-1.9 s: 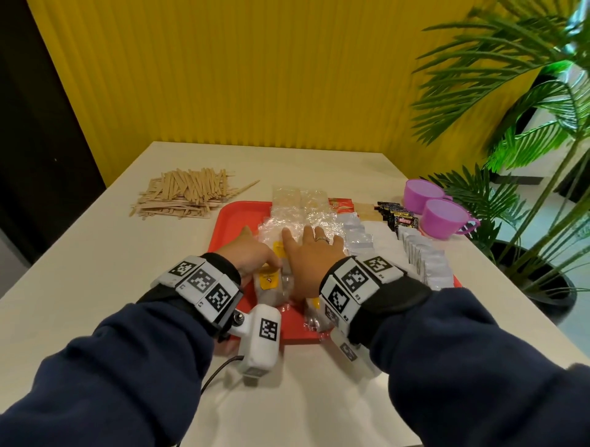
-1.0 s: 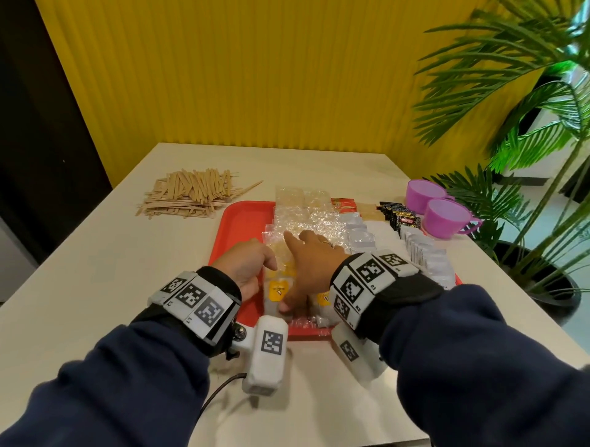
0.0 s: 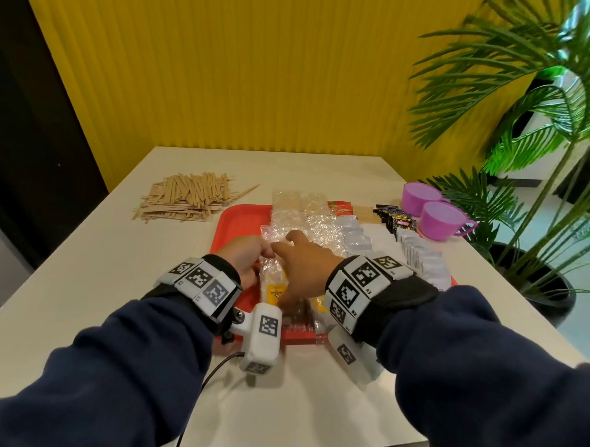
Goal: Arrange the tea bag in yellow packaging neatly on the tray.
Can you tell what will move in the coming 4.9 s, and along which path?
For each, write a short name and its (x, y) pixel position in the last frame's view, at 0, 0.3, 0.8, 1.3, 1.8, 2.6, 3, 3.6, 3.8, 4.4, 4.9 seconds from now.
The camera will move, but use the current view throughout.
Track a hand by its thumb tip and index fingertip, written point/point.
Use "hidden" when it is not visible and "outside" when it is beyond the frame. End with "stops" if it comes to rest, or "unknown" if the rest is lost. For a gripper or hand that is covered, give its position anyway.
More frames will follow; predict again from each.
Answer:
stack of yellow-label tea bags in clear wrappers: (274, 283) (273, 283) (273, 286) (276, 276) (278, 285) (286, 292) (289, 290) (294, 290) stops
stack of yellow-label tea bags in clear wrappers: (319, 308) (319, 308) (319, 308) (319, 308) (319, 308) (326, 295) (325, 291) (319, 293) (314, 294) (319, 289) (319, 290)
left hand: (268, 260)/(277, 254) (272, 248)/(274, 251) (275, 234)/(273, 242) (281, 235)/(291, 244) (282, 242)/(293, 245) (292, 274)/(285, 261) (282, 291)/(271, 259) (283, 290)/(263, 243) (286, 289)/(266, 244) (287, 289)/(272, 246) (290, 284)/(259, 243)
right hand: (278, 311)/(270, 253) (272, 312)/(277, 252) (282, 320)/(283, 257) (293, 302)/(277, 239) (275, 289)/(290, 235) (317, 321)/(324, 251) (326, 312)/(332, 254) (305, 317)/(316, 255) (309, 307)/(307, 261) (310, 308)/(322, 253) (313, 309)/(322, 246)

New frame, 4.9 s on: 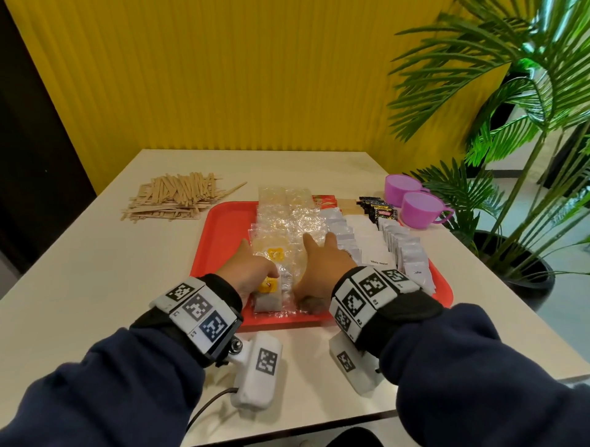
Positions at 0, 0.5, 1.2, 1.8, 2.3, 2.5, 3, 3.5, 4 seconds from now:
stack of yellow-label tea bags in clear wrappers: (272, 275) (270, 250) stops
stack of yellow-label tea bags in clear wrappers: (299, 275) (318, 277) (316, 271) (314, 274) (319, 279) (319, 278) stops
left hand: (275, 273)/(245, 237) (303, 287)/(308, 278) (310, 277)/(299, 246) (315, 273)/(296, 241) (318, 277)/(299, 244) (316, 277)/(305, 250) (312, 280)/(312, 263) (320, 271)/(311, 257) (318, 270)/(305, 252)
right hand: (298, 296)/(305, 237) (313, 304)/(331, 253) (318, 297)/(333, 257) (319, 291)/(337, 247) (312, 302)/(329, 246) (312, 298)/(326, 237) (307, 293)/(329, 240) (317, 289)/(336, 229) (326, 285)/(334, 233)

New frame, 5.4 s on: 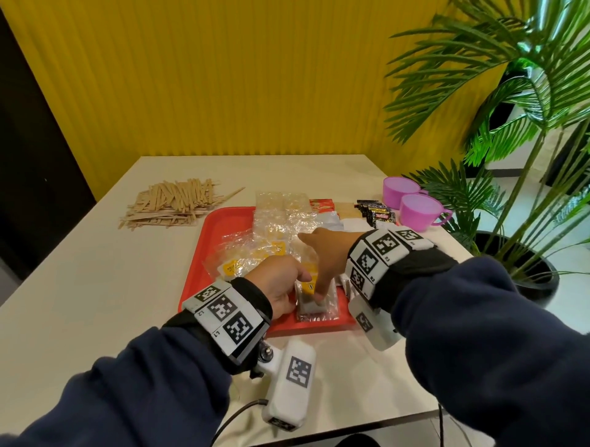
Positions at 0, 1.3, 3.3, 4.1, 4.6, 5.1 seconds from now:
stack of yellow-label tea bags in clear wrappers: (242, 258) (242, 258) (242, 258) (242, 258) (256, 288) (236, 282)
stack of yellow-label tea bags in clear wrappers: (313, 282) (313, 285) (286, 263) stops
left hand: (308, 281)/(302, 260) (304, 275)/(310, 260) (312, 284)/(294, 260) (315, 295)/(317, 286) (274, 262)/(278, 248) (234, 255)/(237, 255)
right hand: (315, 297)/(302, 234) (320, 304)/(302, 237) (368, 276)/(372, 273) (364, 299)/(366, 274) (350, 298)/(359, 268) (249, 274)/(269, 260)

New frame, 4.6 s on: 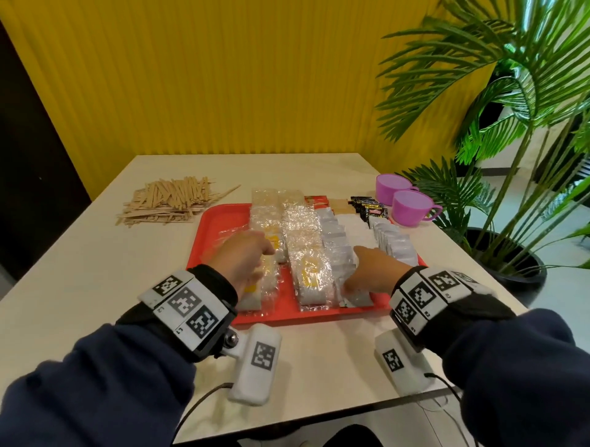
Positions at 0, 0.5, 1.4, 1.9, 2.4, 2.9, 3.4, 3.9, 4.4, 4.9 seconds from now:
stack of yellow-label tea bags in clear wrappers: (254, 277) (242, 272) (247, 264) (245, 267) (250, 271) (259, 273) (260, 263) (264, 261) (266, 271) (264, 271)
white creamer sachet: (354, 289) (351, 285) (344, 277) stops
left hand: (270, 255)/(274, 241) (231, 249)/(234, 249) (244, 268)/(248, 252) (248, 279)/(252, 243) (252, 278)/(262, 262) (261, 264)/(256, 253) (252, 235)/(256, 237) (252, 219)/(265, 227) (250, 209)/(262, 215) (258, 197)/(254, 214)
right hand: (344, 289)/(352, 261) (246, 266)/(265, 253) (249, 287)/(273, 220) (239, 276)/(253, 245) (251, 286)/(271, 244) (275, 290)/(264, 244) (245, 309)/(242, 300) (269, 285)/(257, 284) (279, 296)/(265, 247) (271, 298)/(259, 251)

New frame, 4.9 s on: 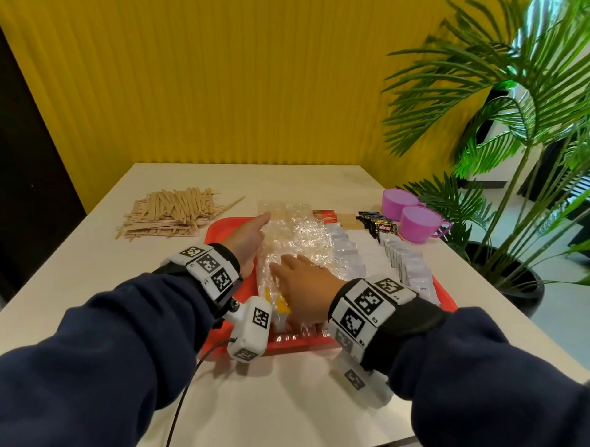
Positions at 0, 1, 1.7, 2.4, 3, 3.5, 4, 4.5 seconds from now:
stack of yellow-label tea bags in clear wrappers: (276, 290) (286, 292) (290, 296) stops
left hand: (271, 213)/(263, 229) (285, 216)/(282, 241) (265, 211)/(260, 234) (268, 200)/(254, 224) (265, 196)/(255, 224) (270, 246)/(277, 268) (298, 277)/(278, 276) (292, 282)/(276, 276)
right hand: (286, 321)/(271, 270) (324, 233)/(330, 236) (330, 203)/(337, 220) (315, 192)/(321, 212) (322, 184)/(328, 209) (351, 239)/(343, 262) (382, 303)/(383, 273) (360, 308)/(367, 286)

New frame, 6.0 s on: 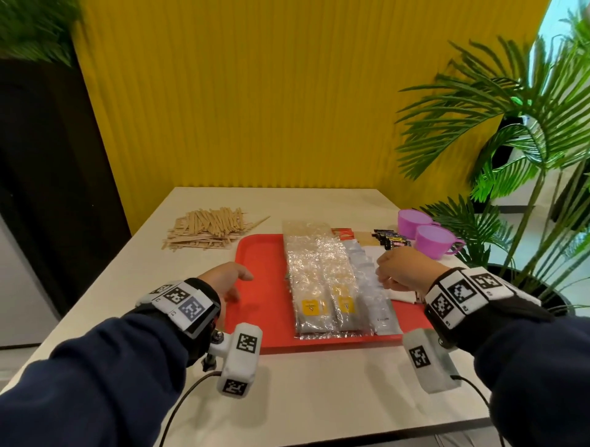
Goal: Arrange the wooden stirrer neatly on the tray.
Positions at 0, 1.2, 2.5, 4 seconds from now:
bunch of wooden stirrers: (210, 225) (210, 225) (226, 217) (221, 165)
left hand: (254, 279)/(247, 294) (196, 200)/(190, 207) (225, 218)/(213, 216) (234, 155)/(229, 185)
right hand: (380, 275)/(378, 273) (238, 195)/(238, 196) (228, 225)/(245, 209) (232, 179)/(229, 179)

